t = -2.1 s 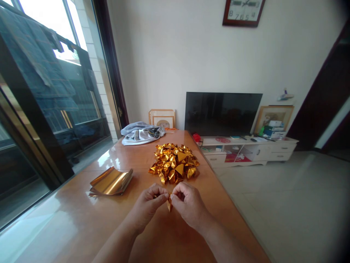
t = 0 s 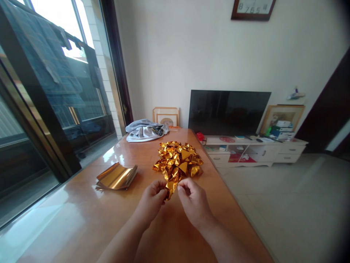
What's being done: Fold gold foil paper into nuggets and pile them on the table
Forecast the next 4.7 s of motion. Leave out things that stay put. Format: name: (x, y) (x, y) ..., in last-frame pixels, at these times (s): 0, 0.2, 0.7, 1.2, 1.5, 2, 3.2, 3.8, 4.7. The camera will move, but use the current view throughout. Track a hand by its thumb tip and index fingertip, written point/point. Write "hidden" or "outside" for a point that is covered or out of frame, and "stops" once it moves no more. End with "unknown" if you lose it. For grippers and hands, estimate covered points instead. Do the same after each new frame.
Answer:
left hand: (170, 193)/(170, 189) (169, 193)/(172, 190) (171, 190)/(175, 186) (167, 196)/(173, 184) (170, 200)/(175, 181) (173, 196)/(176, 183) (170, 187)/(169, 180) (168, 189)/(174, 183) (169, 187)/(171, 184)
right hand: (181, 188)/(178, 189) (183, 184)/(183, 178) (184, 185)/(182, 188) (182, 187)/(180, 185) (182, 187)/(179, 189) (180, 188)/(177, 192) (185, 183)/(184, 189) (182, 187)/(180, 192) (178, 191)/(176, 187)

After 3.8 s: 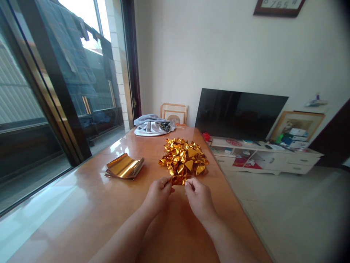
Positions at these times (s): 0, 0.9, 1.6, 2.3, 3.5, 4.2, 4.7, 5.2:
folded gold foil nugget: (179, 180) (173, 183) (174, 183) (166, 181) (161, 182) (165, 177) (179, 148) (181, 147)
left hand: (173, 184)/(179, 179) (174, 182)/(176, 180) (173, 185)/(179, 184) (167, 180)/(170, 183) (168, 175)/(169, 183) (166, 171)/(166, 178) (160, 170)/(160, 176) (160, 171)/(160, 176)
right hand: (187, 184)/(185, 188) (183, 187)/(181, 183) (186, 182)/(185, 181) (184, 183)/(185, 175) (174, 183)/(176, 177) (176, 176)/(179, 172) (185, 152)/(188, 150) unknown

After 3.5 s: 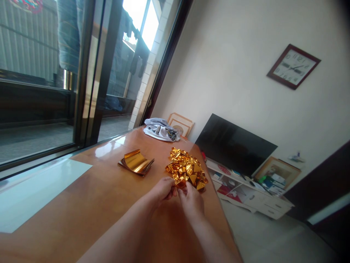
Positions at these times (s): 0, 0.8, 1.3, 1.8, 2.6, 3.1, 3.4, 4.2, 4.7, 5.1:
folded gold foil nugget: (180, 186) (184, 182) (192, 161) (194, 160) hidden hidden hidden hidden hidden hidden
left hand: (178, 182)/(178, 189) (177, 177)/(175, 184) (172, 175)/(169, 180) (171, 175)/(169, 180) (166, 171)/(164, 174) (153, 161)/(152, 163) (140, 166)/(139, 166) (135, 171)/(134, 174) unknown
right hand: (180, 190)/(182, 186) (183, 185)/(185, 181) (192, 165)/(194, 164) unknown

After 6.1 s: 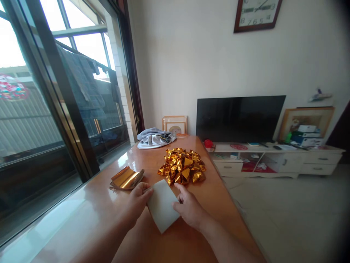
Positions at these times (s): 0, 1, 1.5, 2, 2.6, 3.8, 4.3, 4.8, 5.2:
left hand: (155, 188)/(152, 191) (163, 236)/(163, 224) (164, 229)/(162, 230) (162, 219)/(158, 227) (162, 221)/(156, 226) (159, 222)/(156, 225) (163, 221)/(157, 224) (162, 224)/(175, 223) (163, 225)/(175, 226)
right hand: (173, 205)/(174, 184) (177, 210)/(175, 208) (179, 221)/(179, 219) (180, 217)/(183, 223) (179, 219)/(184, 220) (180, 219)/(184, 220) (180, 219)/(184, 219) (181, 220)/(188, 217) (188, 210)/(192, 211)

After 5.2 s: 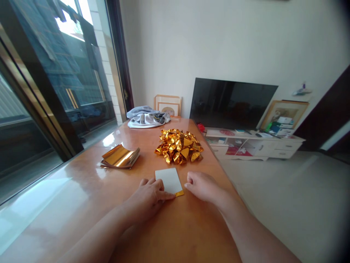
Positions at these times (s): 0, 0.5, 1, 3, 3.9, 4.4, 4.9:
gold foil sheet with white back: (168, 183) (167, 182) (167, 184) (166, 184) (168, 184) (167, 179) (160, 175)
left hand: (164, 200)/(177, 200) (165, 200)/(175, 202) (156, 202)/(166, 206) (158, 200)/(160, 199) (156, 200)/(159, 199) (152, 167)/(151, 175) (159, 177)/(159, 176)
right hand: (187, 186)/(191, 187) (180, 196)/(180, 195) (181, 194)/(181, 193) (171, 202)/(169, 194) (187, 191)/(187, 189) (181, 193)/(182, 189) (165, 192)/(168, 190)

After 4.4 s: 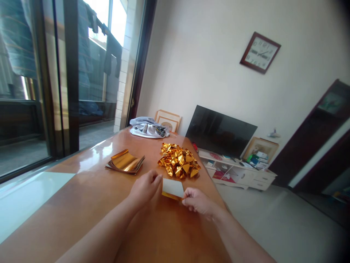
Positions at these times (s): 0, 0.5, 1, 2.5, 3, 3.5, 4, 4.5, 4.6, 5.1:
gold foil sheet with white back: (172, 189) (169, 184) (163, 187) (163, 193) stops
left hand: (162, 175)/(158, 183) (168, 185)/(168, 184) (168, 200)/(169, 202) (159, 203)/(152, 207) (159, 204)/(152, 206) (156, 203)/(152, 206) (157, 203)/(164, 201) (163, 207)/(167, 214) (162, 206)/(169, 213) (160, 207)/(169, 212)
right hand: (184, 204)/(185, 201) (173, 200)/(174, 200) (179, 203)/(178, 197) (176, 201)/(179, 205) (175, 201)/(180, 205) (176, 200)/(179, 205) (175, 201)/(179, 204) (179, 199)/(179, 202) stops

